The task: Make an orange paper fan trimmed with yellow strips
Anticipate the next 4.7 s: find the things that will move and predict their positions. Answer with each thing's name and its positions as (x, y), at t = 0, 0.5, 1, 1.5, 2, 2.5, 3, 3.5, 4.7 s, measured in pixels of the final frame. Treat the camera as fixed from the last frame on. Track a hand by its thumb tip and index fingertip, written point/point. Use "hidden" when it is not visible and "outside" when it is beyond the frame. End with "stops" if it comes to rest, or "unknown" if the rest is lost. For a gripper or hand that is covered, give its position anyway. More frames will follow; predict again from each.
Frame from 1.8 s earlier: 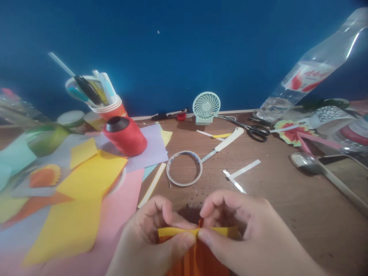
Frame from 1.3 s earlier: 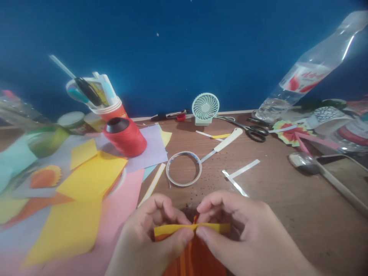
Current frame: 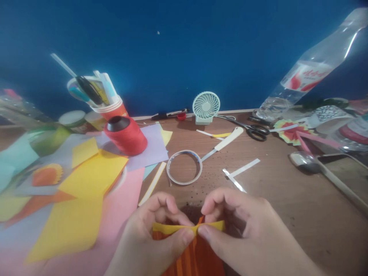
orange creased paper with yellow trim: (193, 259) (197, 257) (199, 254) (200, 250) (202, 252) (205, 258) (203, 261) (206, 261) (205, 263)
left hand: (195, 228)/(173, 216) (192, 217)/(196, 224) (198, 228)/(194, 236) (194, 224)/(188, 232) (194, 225)/(187, 239) (195, 233)/(186, 245) (197, 232)/(188, 246) (195, 237)/(188, 253) (195, 239)/(183, 255)
right hand: (209, 230)/(205, 221) (219, 232)/(208, 221) (214, 221)/(209, 211) (206, 211)/(212, 216) (206, 215)/(214, 221) (206, 220)/(218, 226) (207, 223)/(217, 231) (207, 227)/(217, 234) (208, 232)/(213, 240)

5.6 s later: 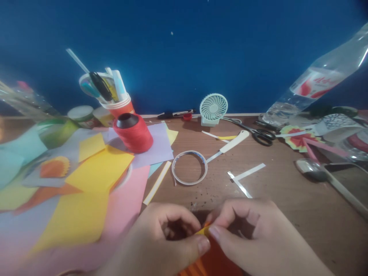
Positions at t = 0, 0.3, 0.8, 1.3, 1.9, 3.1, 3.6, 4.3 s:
orange creased paper with yellow trim: (209, 262) (207, 261) (206, 260) (207, 263) (213, 266) (221, 253) (246, 243) (269, 275)
left hand: (207, 240)/(200, 243) (205, 237)/(197, 236) (202, 235)/(199, 244) (205, 239)/(201, 246) (205, 251)/(205, 253) (200, 234)/(198, 246) (201, 249)/(189, 268) (159, 190)/(159, 185)
right hand: (213, 230)/(218, 244) (213, 229)/(214, 244) (214, 229)/(219, 244) (212, 235)/(220, 242) (215, 238)/(223, 245) (212, 205)/(220, 223) (222, 189)/(224, 197) (248, 158)/(234, 161)

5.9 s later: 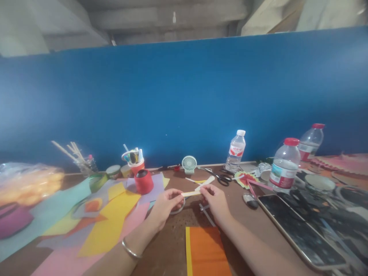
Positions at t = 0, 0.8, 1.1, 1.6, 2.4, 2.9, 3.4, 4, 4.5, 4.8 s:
yellow paper strip: (190, 194) (186, 201) (187, 201) (187, 201) (187, 203) (186, 191) (183, 189) (196, 214) (198, 205) (209, 192)
left hand: (184, 195)/(184, 196) (185, 201)/(187, 202) (185, 203)/(186, 205) (184, 203)/(185, 205) (186, 206)/(187, 208) (178, 196)/(177, 196) (174, 187)/(173, 188) (185, 208)/(189, 208) (185, 204)/(190, 202) (206, 251)/(210, 225)
right hand: (202, 188)/(200, 191) (191, 200)/(192, 209) (191, 201)/(192, 210) (190, 202)/(190, 206) (192, 204)/(189, 208) (211, 187)/(211, 190) (216, 181)/(218, 182) (191, 204)/(189, 207) (202, 205)/(197, 199) (207, 189)/(209, 189)

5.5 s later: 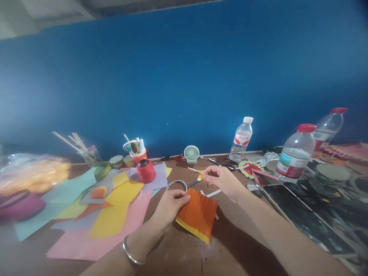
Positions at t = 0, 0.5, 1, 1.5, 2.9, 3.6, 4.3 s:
orange creased paper with yellow trim: (197, 215) (202, 228) (196, 225) (197, 224) (198, 223) (197, 223) (197, 220)
yellow paper strip: (201, 178) (191, 208) (189, 209) (190, 209) (190, 209) (189, 209) (190, 206)
left hand: (191, 197)/(192, 202) (189, 221)/(193, 213) (190, 214)/(194, 210) (191, 214)/(195, 209) (184, 211)/(195, 210) (187, 211)/(188, 219) (187, 204)/(191, 210)
right hand: (203, 178)/(204, 180) (195, 208)/(193, 210) (190, 206)/(192, 209) (192, 206)/(194, 210) (193, 208)/(193, 211) (189, 207)/(193, 209) (191, 205)/(191, 202)

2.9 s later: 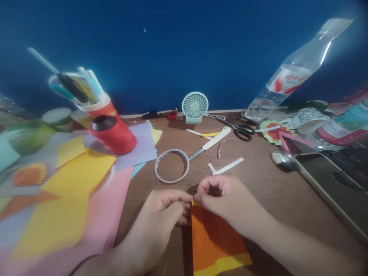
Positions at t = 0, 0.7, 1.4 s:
left hand: (186, 206)/(204, 204) (190, 206)/(194, 219) (191, 195)/(196, 202)
right hand: (199, 199)/(201, 204) (196, 202)/(201, 204) (198, 198)/(198, 191)

